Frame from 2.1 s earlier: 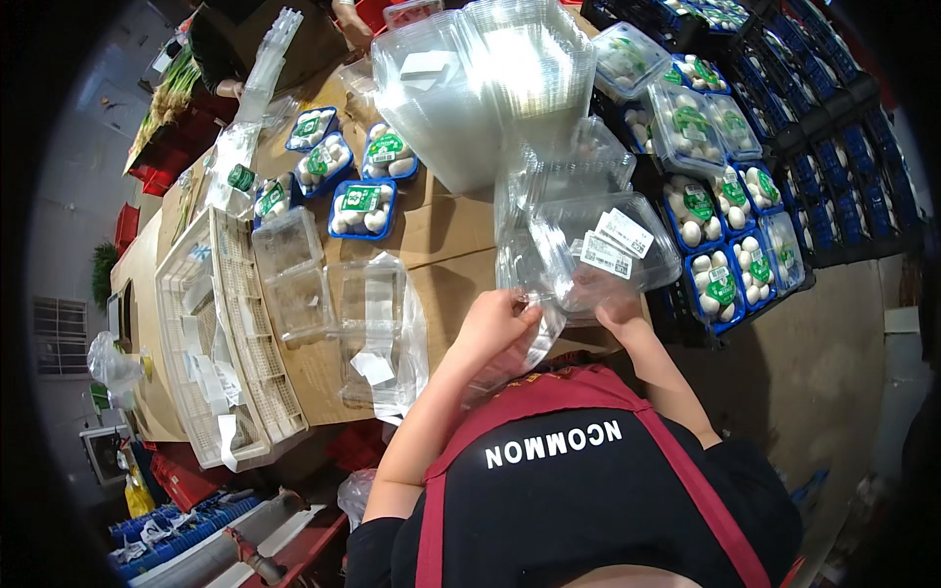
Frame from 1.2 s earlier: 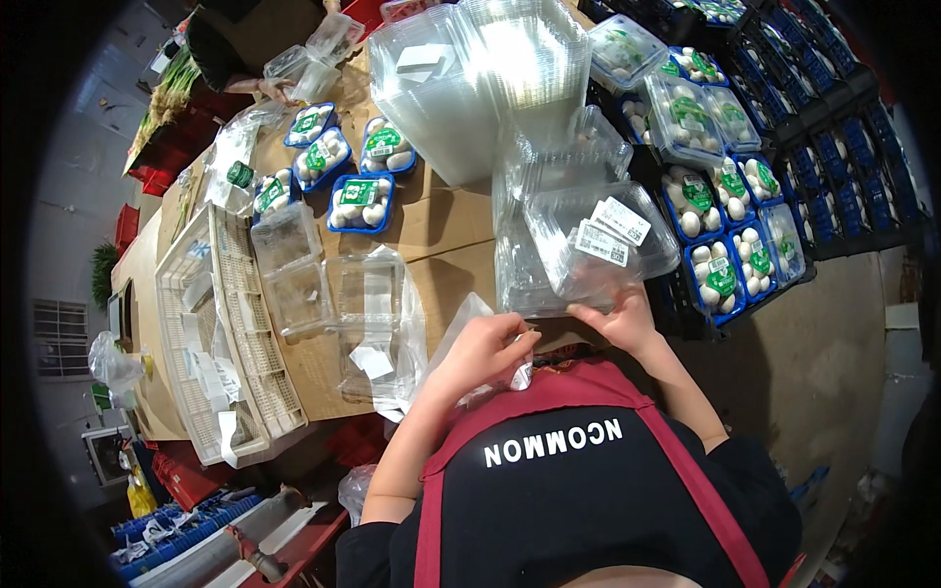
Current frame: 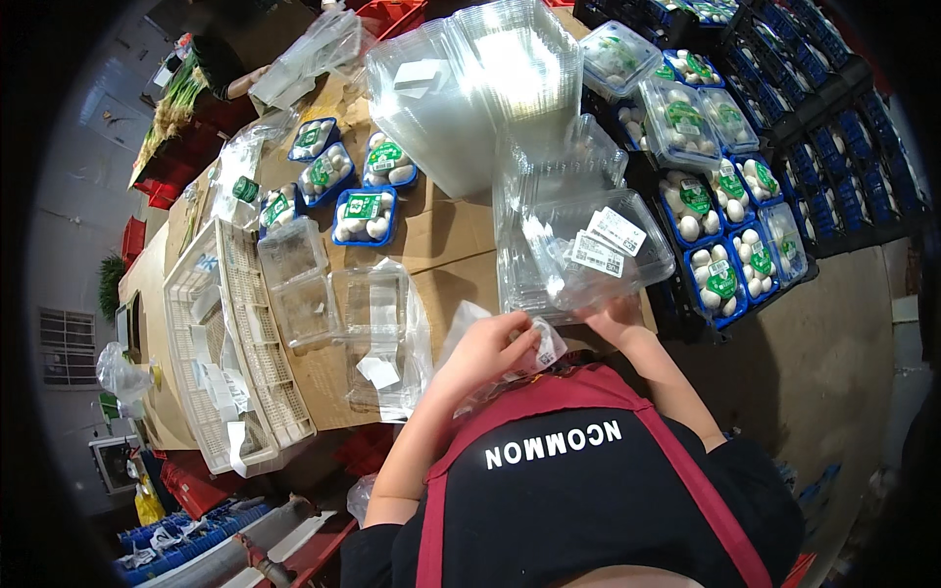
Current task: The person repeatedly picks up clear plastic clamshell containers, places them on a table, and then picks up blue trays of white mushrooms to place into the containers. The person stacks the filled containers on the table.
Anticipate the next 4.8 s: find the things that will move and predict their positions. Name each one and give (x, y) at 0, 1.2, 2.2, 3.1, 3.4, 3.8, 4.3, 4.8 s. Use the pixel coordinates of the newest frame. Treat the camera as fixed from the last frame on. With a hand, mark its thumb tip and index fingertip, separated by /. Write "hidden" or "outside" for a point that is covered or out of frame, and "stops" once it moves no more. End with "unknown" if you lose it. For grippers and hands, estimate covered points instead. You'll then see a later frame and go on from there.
strip of white barcode labels: (515, 356) (512, 342) (507, 333) (503, 327) (500, 329) (498, 330) (489, 319) (485, 322)
bunch of clear plastic clamshells: (585, 228) (596, 220) (621, 231) (643, 168) (648, 153) (652, 144) (749, 26) (491, 43)
left hand: (532, 337)/(529, 332) (555, 313)/(550, 307) (552, 326)/(541, 324) (550, 326)/(541, 325) (549, 328)/(539, 326) (549, 325)/(540, 325) (554, 325)/(544, 324) (558, 331)/(547, 324)
right hand: (574, 305)/(579, 273) (614, 249)/(639, 220) (710, 224)/(690, 202) (681, 222)/(665, 213) (690, 224)/(666, 215) (677, 187)/(689, 194) (811, 84)/(869, 119) outside

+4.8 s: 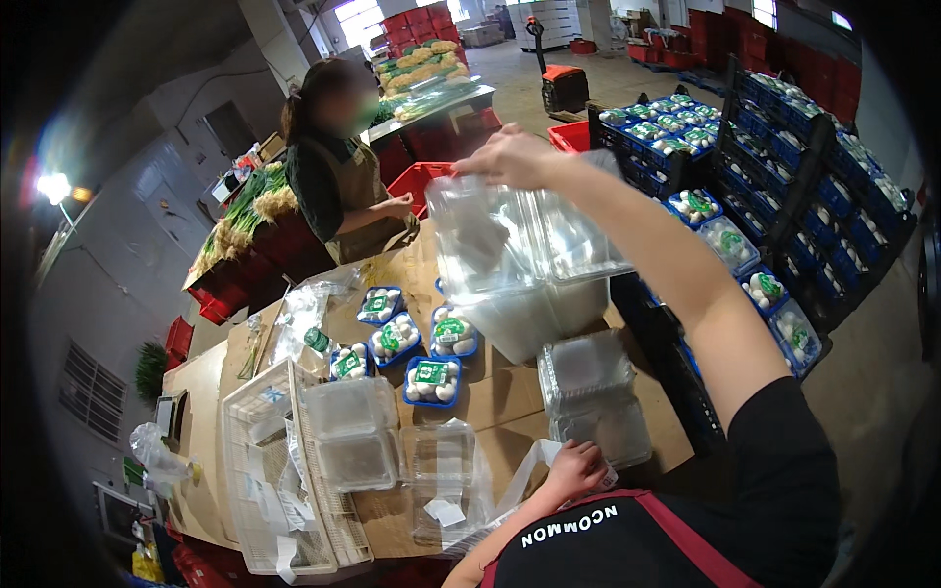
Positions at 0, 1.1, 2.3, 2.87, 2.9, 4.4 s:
strip of white barcode labels: (541, 467) (539, 467) (536, 471) (495, 490) (494, 487) (550, 493)
bunch of clear plastic clamshells: (529, 232) (487, 243) (515, 235) stops
left hand: (604, 468)/(594, 463) (603, 466)/(591, 461) (596, 460)/(587, 461) (488, 458)/(491, 464) (477, 459)/(481, 467) (560, 466)/(550, 479)
right hand: (486, 186)/(458, 167) (495, 242)/(486, 202) (563, 279)/(584, 249) (713, 324)/(723, 290) (719, 322)/(730, 291) (623, 471)/(619, 433)

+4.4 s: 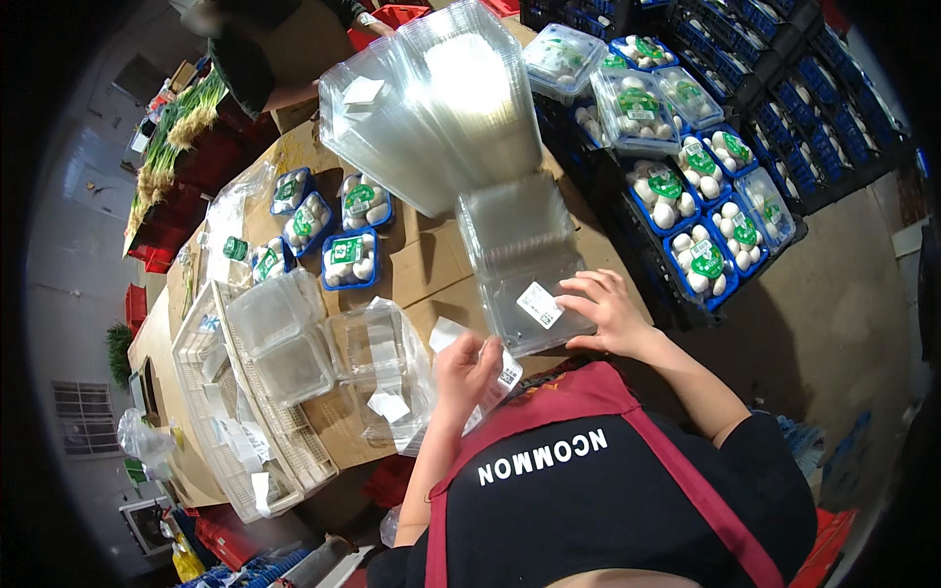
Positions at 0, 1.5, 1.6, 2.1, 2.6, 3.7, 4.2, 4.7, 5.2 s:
strip of white barcode labels: (488, 376) (506, 373) (513, 365) (489, 380) (481, 396) (504, 361) (497, 372) (492, 388) (504, 384)
bunch of clear plastic clamshells: (529, 268) (535, 265) (533, 265) (533, 264) (531, 264) (538, 252) stops
left hand: (496, 343)/(486, 359) (512, 353)/(502, 357) (523, 331)/(517, 339) (503, 353)/(486, 355) (493, 372)/(477, 384) (526, 308)/(522, 305) (521, 328)/(515, 332) (502, 356)/(496, 371) (528, 351)/(518, 360)
right hand: (573, 345)/(564, 300) (577, 299)/(593, 287) (579, 290)/(602, 289) (558, 349)/(551, 329) (558, 343)/(546, 315) (562, 313)/(561, 300) (551, 290)/(558, 261) (567, 330)/(569, 296) (571, 315)/(579, 286)

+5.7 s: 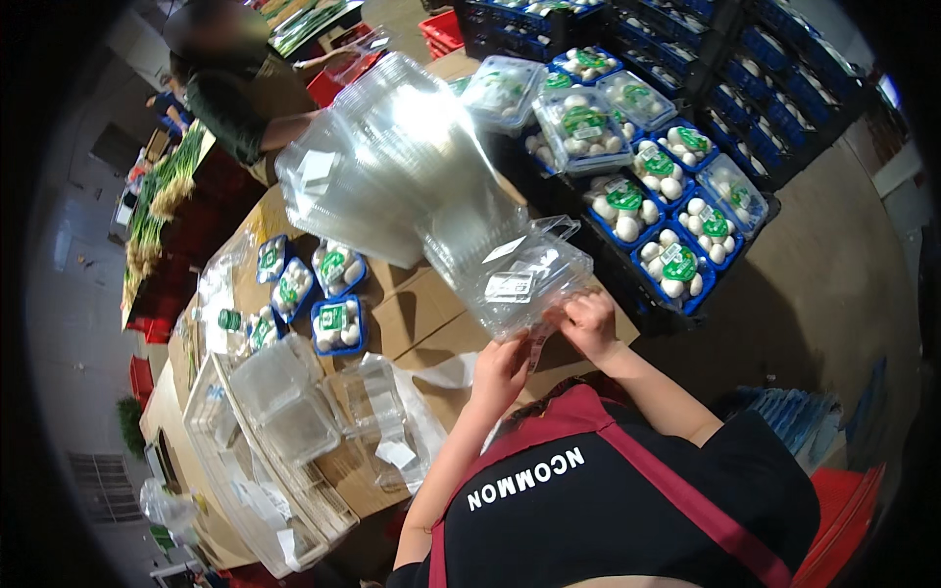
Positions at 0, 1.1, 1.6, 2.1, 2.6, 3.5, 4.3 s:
strip of white barcode labels: (507, 367) (478, 399) (489, 409) (490, 413) (488, 419) (454, 413) (468, 421)
bunch of clear plastic clamshells: (512, 262) (483, 281) (485, 294) (480, 296) (496, 267) (571, 245) (571, 245)
left hand: (527, 356)/(527, 334) (481, 363)/(475, 355) (496, 392)/(492, 387) (499, 414)/(494, 409) (490, 394)/(484, 392) (458, 376)/(459, 379) (476, 401)/(464, 411)
right hand: (551, 313)/(554, 302) (504, 340)/(494, 326) (520, 376)/(497, 349) (512, 367)/(499, 340) (519, 314)/(532, 313) (494, 330)/(500, 318) (512, 375)/(496, 340)

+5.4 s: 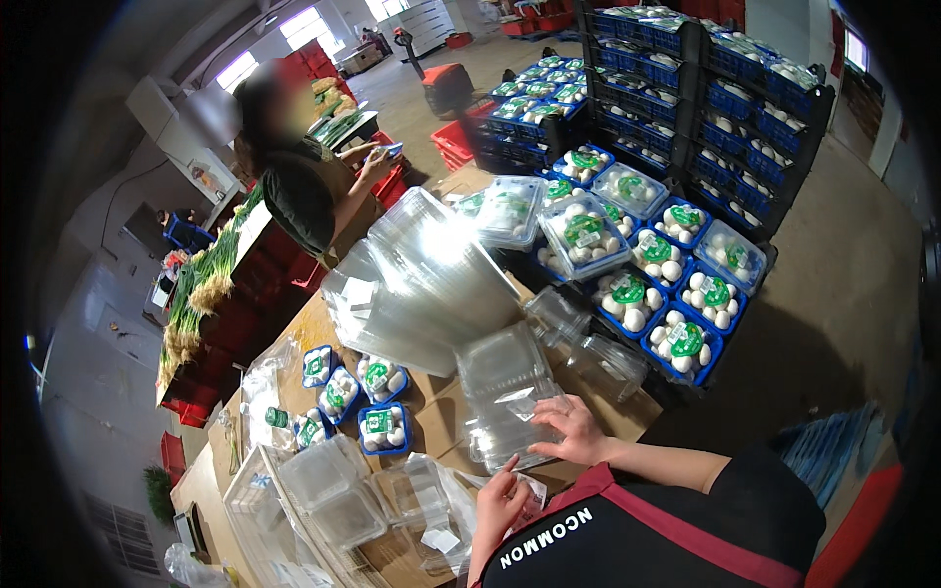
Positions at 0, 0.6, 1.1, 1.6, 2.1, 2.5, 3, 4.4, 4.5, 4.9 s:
strip of white barcode labels: (515, 500) (523, 471) (512, 493) (521, 485) (526, 478) (525, 481) (516, 494) (521, 470) (522, 474) (507, 493)
left hand: (523, 483)/(515, 487) (516, 447)/(515, 448) (516, 460)/(514, 451) (521, 463)/(516, 449) (523, 458)/(518, 451) (521, 467)/(519, 467) (522, 492)/(513, 497) (526, 450)/(522, 441) (527, 459)/(526, 445) (516, 466)/(511, 463)
right hand: (534, 449)/(537, 420) (556, 423)/(559, 415) (527, 449)/(522, 441) (529, 452)/(528, 443) (534, 453)/(535, 444) (529, 435)/(532, 411) (557, 459)/(536, 433) (552, 437)/(550, 421) (537, 448)/(533, 435) (533, 427)/(535, 404)

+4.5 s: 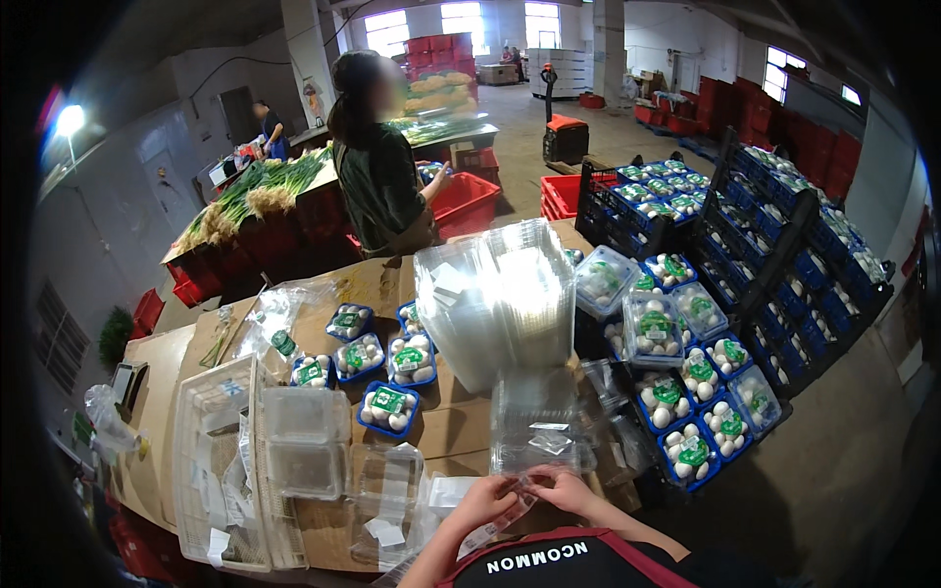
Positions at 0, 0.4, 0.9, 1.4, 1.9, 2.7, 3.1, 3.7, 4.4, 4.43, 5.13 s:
strip of white barcode labels: (503, 507) (479, 518) (484, 523) (467, 518) (489, 508) (484, 513) (480, 516) (487, 504) stops
bunch of clear plastic clamshells: (540, 426) (542, 431) (541, 433) (542, 434) (545, 425) (539, 434) (538, 434) (560, 406) (512, 242) (513, 245) (523, 281)
left hand: (517, 495)/(520, 484) (502, 498)/(496, 493) (501, 512)/(485, 511) (509, 508)/(497, 511) (526, 493)/(523, 487) (537, 486)/(533, 477) (541, 485)/(536, 478) (540, 479)/(531, 478) (545, 478)/(538, 478) (546, 479)/(540, 478) (538, 485)/(531, 485)
right hand: (528, 490)/(528, 478) (531, 471)/(541, 453) (542, 505)/(539, 472) (537, 500)/(546, 471) (545, 483)/(552, 470) (571, 473)/(613, 435) (569, 457)/(575, 432) (611, 404)/(610, 398) (472, 165)/(476, 160) (466, 174)/(468, 163) (584, 301)/(584, 240)

